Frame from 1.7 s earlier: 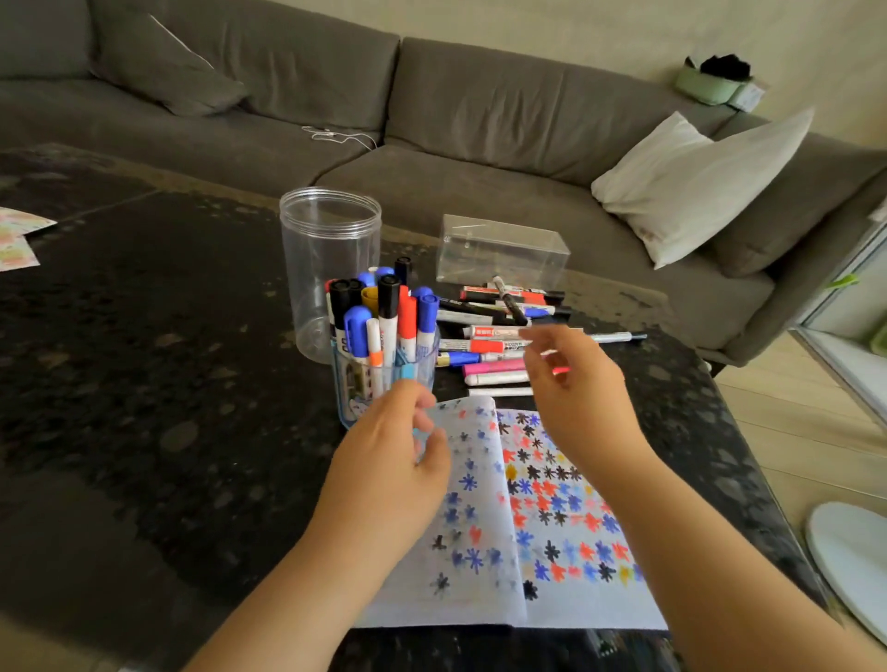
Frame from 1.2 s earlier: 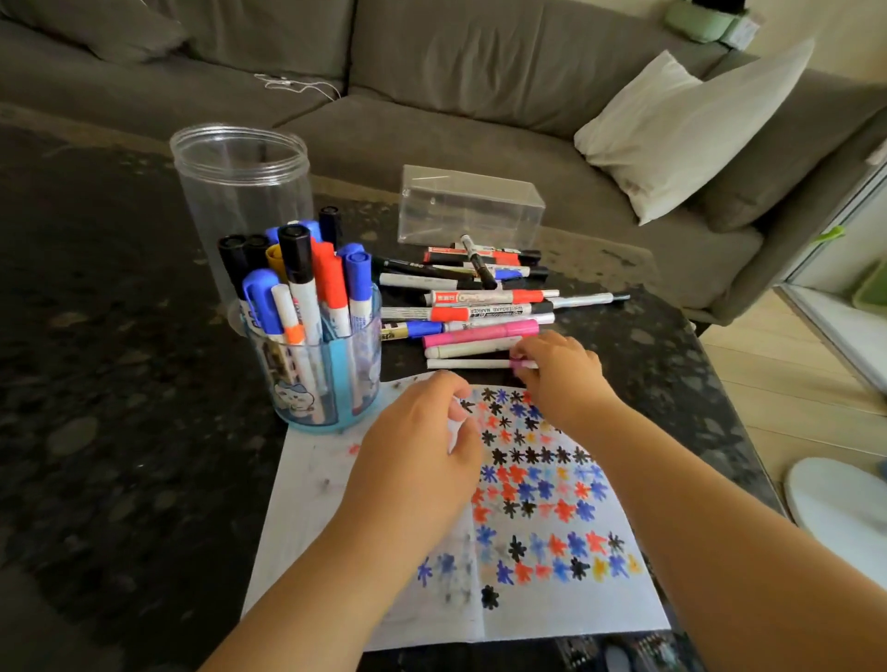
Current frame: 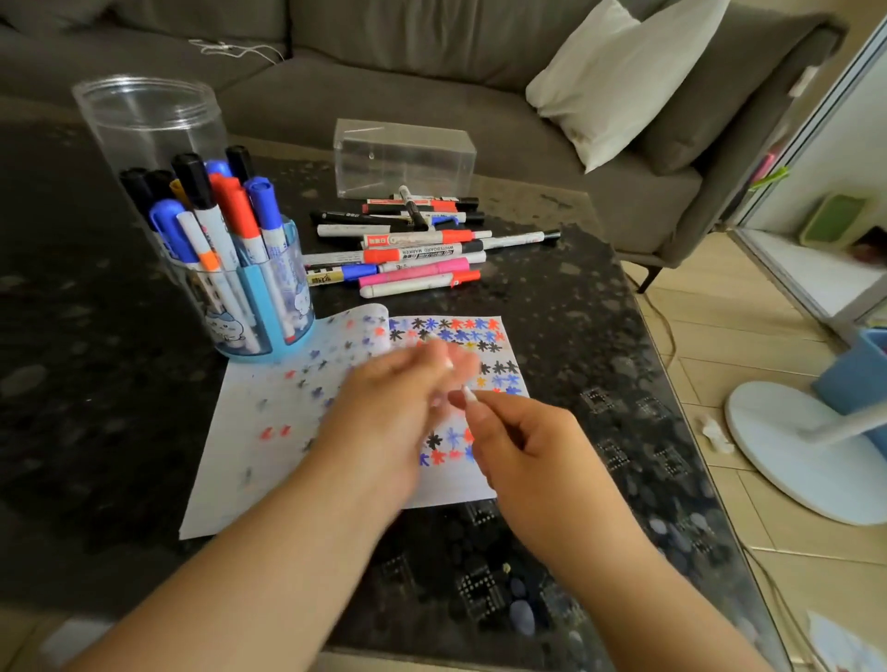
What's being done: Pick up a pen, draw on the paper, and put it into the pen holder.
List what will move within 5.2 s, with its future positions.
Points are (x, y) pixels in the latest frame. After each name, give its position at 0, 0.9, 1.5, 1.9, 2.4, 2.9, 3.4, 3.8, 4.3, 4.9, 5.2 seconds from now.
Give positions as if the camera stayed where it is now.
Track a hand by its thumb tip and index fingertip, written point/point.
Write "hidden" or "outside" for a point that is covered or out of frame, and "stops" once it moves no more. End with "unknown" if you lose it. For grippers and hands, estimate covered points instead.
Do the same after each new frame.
thin white pen with pink tip: (474, 405) (510, 461) (503, 464) (509, 457) (533, 404) (548, 404) (464, 446) hidden hidden hidden hidden
left hand: (443, 344)/(471, 349) (416, 436)/(412, 425) (420, 438)/(420, 427) (413, 427)/(413, 410) (413, 389)/(430, 380) (431, 406)/(448, 405) (303, 297)/(301, 276) unknown
right hand: (466, 395)/(443, 429) (437, 433)/(428, 475) (437, 451)/(461, 475) (443, 426)/(458, 460) (494, 368)/(500, 402) (498, 376)/(506, 415) (395, 411)/(394, 399) unknown

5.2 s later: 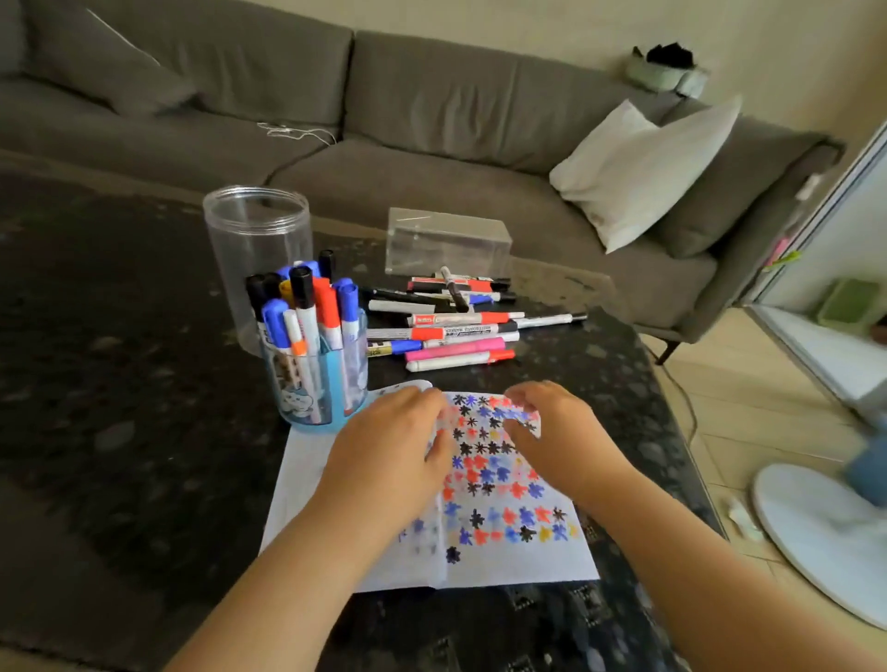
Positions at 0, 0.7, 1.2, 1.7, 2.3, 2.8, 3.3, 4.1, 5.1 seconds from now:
white marker with red cap: (459, 360) (475, 373) (491, 486) (508, 486) (506, 559) (539, 560) (569, 560) (565, 563) (529, 502)
left hand: (457, 411)/(461, 389) (462, 391)/(465, 393) (500, 430)/(512, 448) (527, 457)/(545, 476) (534, 496)/(510, 494) (454, 509)/(485, 508) (438, 511)/(485, 510) (436, 510)/(483, 512) (518, 562)/(534, 523)
right hand: (501, 413)/(499, 383) (491, 387)/(495, 380) (472, 625)/(459, 501) (484, 592)/(475, 547) (518, 517)/(503, 485) unknown

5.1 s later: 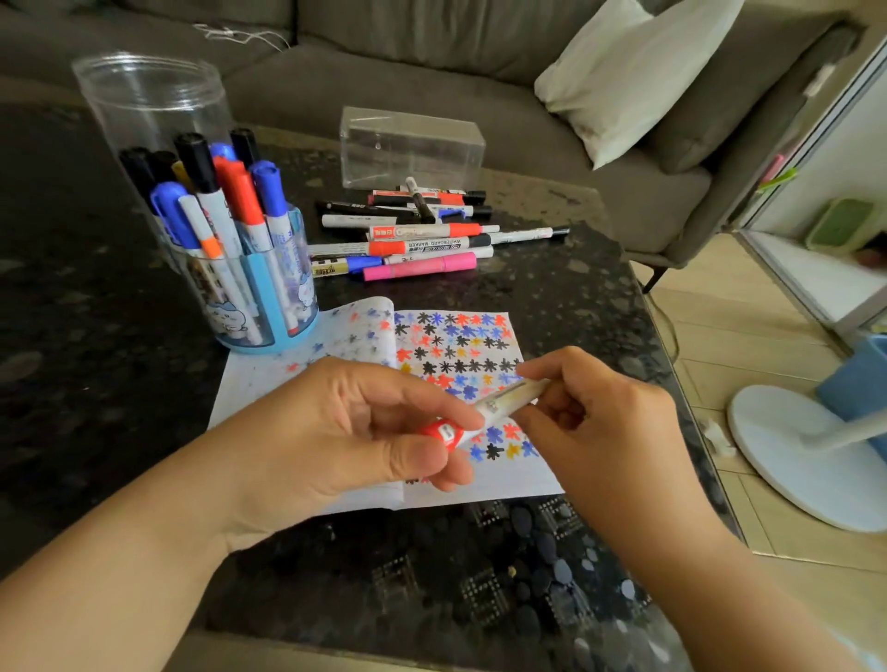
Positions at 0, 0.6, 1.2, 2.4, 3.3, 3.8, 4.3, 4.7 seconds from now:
white marker with red cap: (488, 412) (446, 319) (321, 152) (275, 173) (253, 180) stops
red whiteboard marker with gold label: (358, 249) (358, 249) (358, 249) (358, 249) (358, 249) (355, 242) (479, 315) (531, 450)
left hand: (455, 469)/(484, 427) (232, 286)/(229, 276) (189, 307)/(152, 204) (222, 302)/(222, 247) (319, 313)/(331, 293) (364, 283)/(374, 258) (410, 286)/(417, 298) (493, 353)/(507, 360)
right hand: (510, 417)/(514, 388) (393, 331)/(382, 346) (279, 125)/(300, 151) (229, 175)/(255, 171) (449, 287)/(453, 271) (382, 249)/(382, 235) (545, 313)/(527, 331) (583, 330)/(534, 378)

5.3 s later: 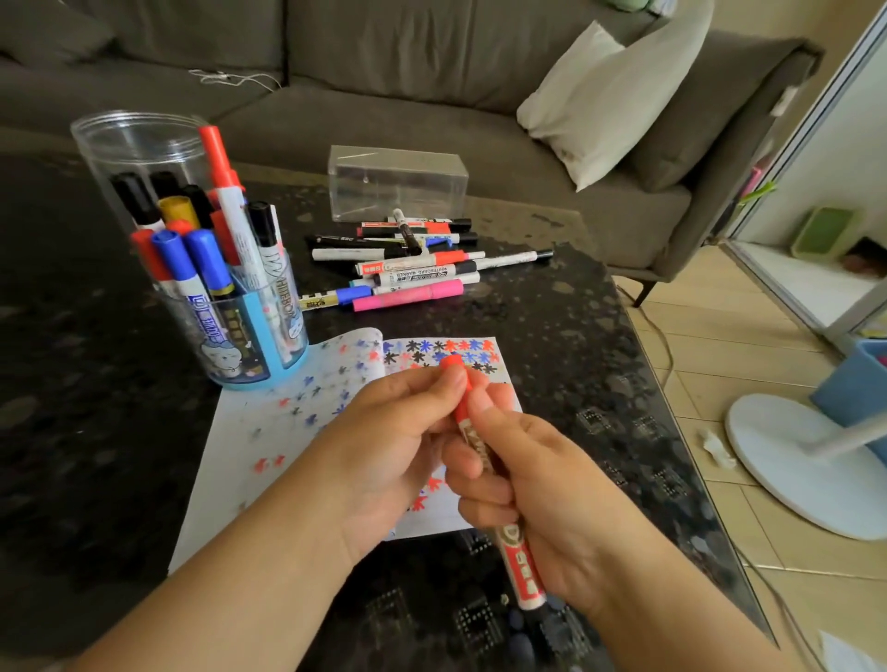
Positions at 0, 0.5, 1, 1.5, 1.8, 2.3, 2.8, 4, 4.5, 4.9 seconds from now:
red whiteboard marker with gold label: (491, 478) (463, 466) (464, 481) (469, 496) (423, 446) (514, 515) (516, 497) (526, 503) (554, 445) (546, 424)
left hand: (474, 372)/(503, 392) (451, 374)/(483, 396) (445, 382)/(484, 396) (442, 373)/(498, 399) (406, 354)/(427, 385) (416, 407)/(411, 408) (430, 461)/(425, 446) (434, 465)/(429, 441) (403, 398)/(406, 383) (401, 410)/(421, 399)
right hand: (461, 386)/(449, 439) (448, 389)/(435, 444) (446, 392)/(412, 459) (452, 406)/(397, 450) (415, 436)/(429, 491) (493, 447)/(474, 432) (456, 457)/(441, 494) (441, 493)/(457, 517) (479, 426)/(481, 433) (484, 393)/(485, 432)

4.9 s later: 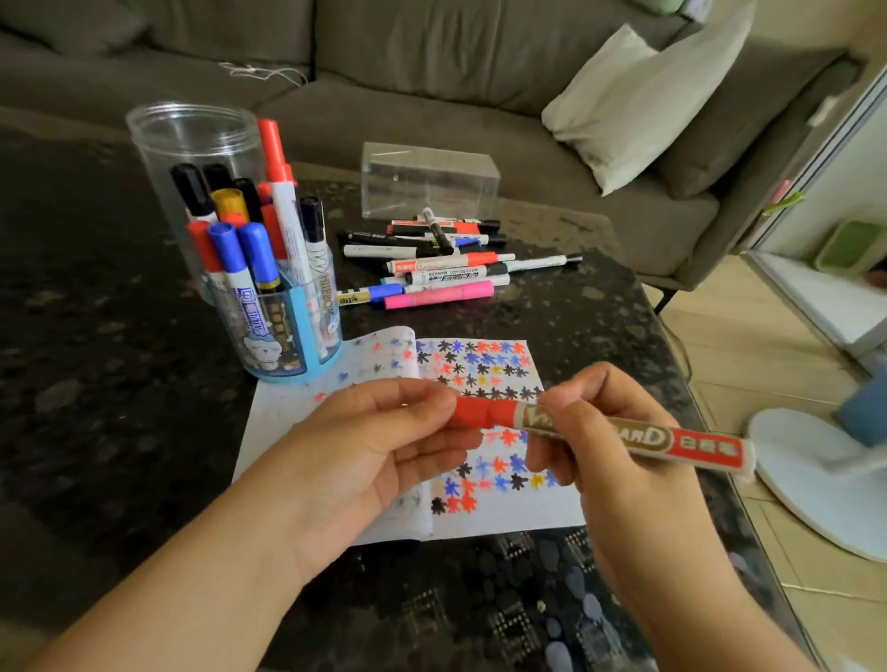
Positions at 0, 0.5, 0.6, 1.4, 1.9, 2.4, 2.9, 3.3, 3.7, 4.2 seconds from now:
red whiteboard marker with gold label: (610, 434) (567, 430) (555, 428) (346, 376) outside (204, 172) (137, 338) stops
clear round plastic jar: (198, 180) (198, 180) (198, 180) (198, 180) (198, 180) (197, 171) (165, 147) (138, 292) (147, 307) (127, 307)
left hand: (455, 412)/(471, 402) (450, 435)/(469, 452) (440, 427)/(456, 443) (299, 312)/(300, 317) (125, 120)/(107, 54) (163, 138)/(149, 118) (90, 73)/(70, 48) (22, 215)/outside (56, 286)/outside (434, 327)/(435, 295)
right hand: (542, 399)/(544, 439) (506, 393)/(540, 445) (487, 384)/(526, 444) (300, 391)/(289, 364) outside (182, 97)/(215, 128) (300, 37)/(284, 47) (277, 163)/(259, 170) (365, 256)/(347, 258) (492, 324)/(488, 295)

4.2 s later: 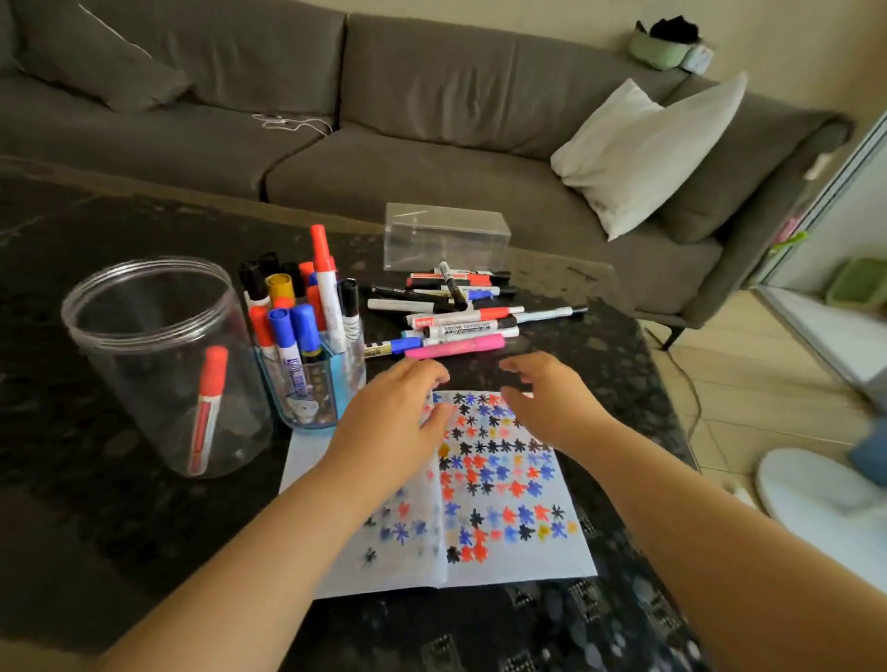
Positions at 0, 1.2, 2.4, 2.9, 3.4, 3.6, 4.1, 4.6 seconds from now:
pink marker: (455, 348) (567, 516) (595, 583) (585, 557) (589, 558) (579, 561) (614, 543) (639, 506)
left hand: (451, 393)/(452, 363) (525, 466)/(527, 479) (493, 493)/(482, 481) (485, 535)/(482, 508) (487, 535)/(482, 509) (488, 535)/(483, 508) (477, 484)/(470, 449) (486, 476)/(496, 462)
right hand: (503, 383)/(499, 354) (572, 464)/(534, 467) (566, 532)/(539, 522) (511, 537)/(512, 557) (517, 542)/(532, 566) (507, 546)/(524, 568) (535, 513)/(547, 526) (605, 479)/(610, 508)

